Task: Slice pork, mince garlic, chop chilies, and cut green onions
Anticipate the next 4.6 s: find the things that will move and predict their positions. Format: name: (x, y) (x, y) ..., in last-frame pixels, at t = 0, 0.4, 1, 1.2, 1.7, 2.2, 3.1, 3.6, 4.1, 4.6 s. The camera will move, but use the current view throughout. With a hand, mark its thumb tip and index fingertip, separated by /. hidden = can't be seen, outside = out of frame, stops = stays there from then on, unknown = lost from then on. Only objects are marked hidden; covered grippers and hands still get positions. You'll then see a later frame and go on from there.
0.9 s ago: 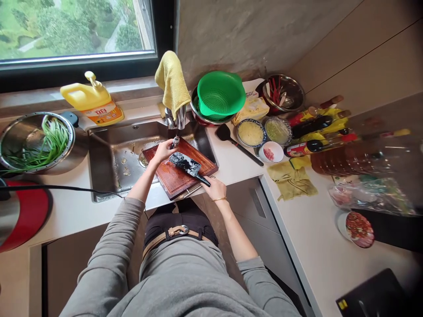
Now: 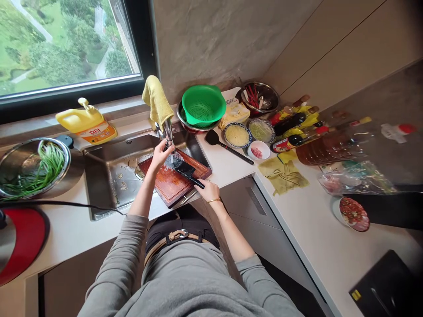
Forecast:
black cleaver: (186, 171) (187, 170) (199, 165) stops
chrome pull-out faucet sprayer: (169, 141) (171, 148) (173, 150) (173, 150) (172, 144) (183, 158) (158, 164) (178, 160) (158, 158) (162, 161)
left hand: (174, 148)/(174, 143) (175, 153)/(175, 151) (180, 156)/(179, 162) (179, 165)/(176, 166) (175, 151)/(176, 146) (186, 165)/(185, 162) (166, 171)/(161, 171) (188, 162)/(186, 164) (166, 166)/(161, 167) (170, 170)/(167, 170)
right hand: (196, 186)/(196, 181) (195, 186)/(196, 183) (205, 182)/(207, 181) (204, 183)/(206, 180) (201, 183)/(204, 182) (197, 189)/(202, 190) (198, 189)/(200, 185) stops

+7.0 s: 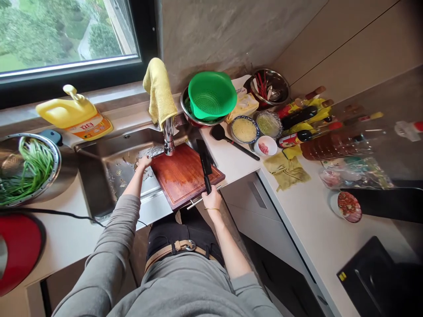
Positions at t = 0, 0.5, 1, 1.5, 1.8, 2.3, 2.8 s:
wooden cutting board: (186, 174) (195, 184) (188, 182) (230, 198) (281, 220) (315, 221) (314, 216)
black cleaver: (204, 164) (221, 167) (225, 178) (289, 217) (356, 263) (367, 251) (325, 212)
left hand: (152, 160)/(150, 160) (162, 167)/(161, 168) (164, 156)/(158, 163) (195, 160)/(186, 169) (252, 174)/(236, 178) (288, 184)/(271, 186) (306, 195)/(304, 190)
right hand: (207, 193)/(207, 188) (223, 202)/(224, 197) (224, 209)/(224, 204) (272, 248)/(273, 245) (320, 278)/(323, 280) (350, 263)/(350, 263) (330, 237)/(329, 237)

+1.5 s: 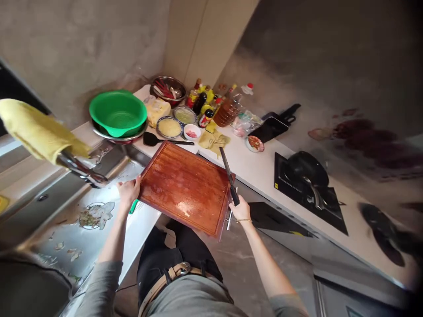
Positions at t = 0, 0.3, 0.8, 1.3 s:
wooden cutting board: (187, 188) (227, 179) (247, 166) (245, 163)
black cleaver: (229, 174) (271, 176) (275, 166) (248, 157)
left hand: (140, 176)/(139, 189) (191, 159)/(185, 170) (219, 152)/(212, 160) (232, 153)/(230, 151)
right hand: (231, 203)/(232, 201) (265, 200)/(267, 199) (274, 178)/(274, 178) (259, 170)/(259, 171)

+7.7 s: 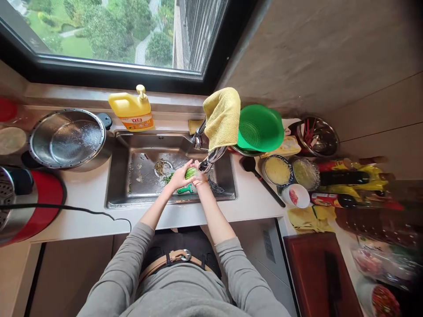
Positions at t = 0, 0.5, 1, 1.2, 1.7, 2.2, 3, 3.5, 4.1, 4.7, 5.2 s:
black cleaver: (332, 284) (332, 284) (332, 284) (332, 284) (332, 284) (332, 284) (332, 284) (332, 284) (332, 284) (340, 279) outside
bunch of green onions: (188, 175) (235, 176) (234, 176) (223, 175) (225, 182) (226, 185) outside outside (374, 303) outside (339, 274)
left hand: (195, 177)/(193, 160) (200, 167)/(201, 164) unknown
right hand: (192, 160)/(191, 165) (242, 163)/(244, 166) (235, 163)/(238, 164) (227, 164)/(230, 165) (228, 167)/(235, 167) (236, 170)/(239, 170) outside outside outside (344, 313)/(345, 307) outside

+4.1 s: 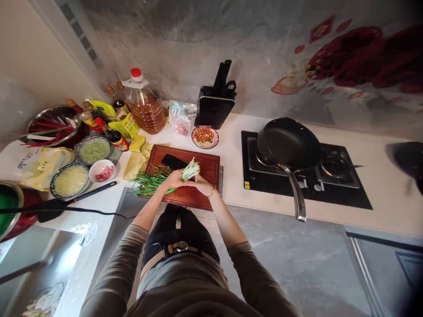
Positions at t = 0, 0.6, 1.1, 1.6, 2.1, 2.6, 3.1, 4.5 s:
black cleaver: (175, 163) (179, 168) (212, 167) (215, 169) (205, 174) (202, 171) (202, 167) (194, 175)
bunch of green onions: (165, 179) (128, 146) (166, 176) stops
left hand: (187, 183)/(189, 176) (139, 144)/(136, 141) (188, 180)/(189, 172) (200, 180)/(196, 167) (195, 179)/(193, 170) (193, 176)/(192, 172) (193, 172)/(191, 165) (185, 171)/(185, 172)
right hand: (185, 182)/(184, 173) (193, 183)/(193, 176) (219, 181)/(216, 188) (222, 186)/(218, 193) (214, 191)/(211, 198) (208, 186)/(207, 195) (209, 183)/(205, 190) (201, 189)/(199, 192)

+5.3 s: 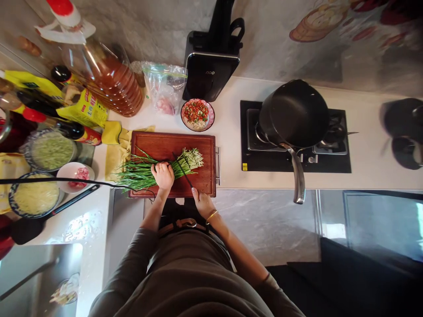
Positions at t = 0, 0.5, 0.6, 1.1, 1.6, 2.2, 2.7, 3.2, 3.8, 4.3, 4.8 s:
black cleaver: (183, 172) (181, 170) (180, 170) (176, 173) (175, 175) (177, 169) (174, 170) (174, 171) (171, 167) (167, 179) (167, 173)
left hand: (169, 167)/(169, 164) (170, 166)/(170, 164) (170, 166)/(170, 164) (162, 164)/(163, 161) (163, 169)/(163, 168) (163, 168)/(163, 166) (158, 165)/(159, 162) (161, 168)/(162, 165) (154, 168)/(156, 164) (154, 172)/(154, 168) (155, 171)/(155, 168)
right hand: (192, 191)/(192, 196) (188, 185)/(188, 189) (188, 184)/(188, 188) (185, 193)/(183, 199) (184, 192)/(183, 195) (186, 184)/(184, 193) (183, 188)/(182, 196) (182, 187)/(183, 197) (181, 185)/(178, 197) (176, 196)/(175, 203) (176, 187)/(175, 198)

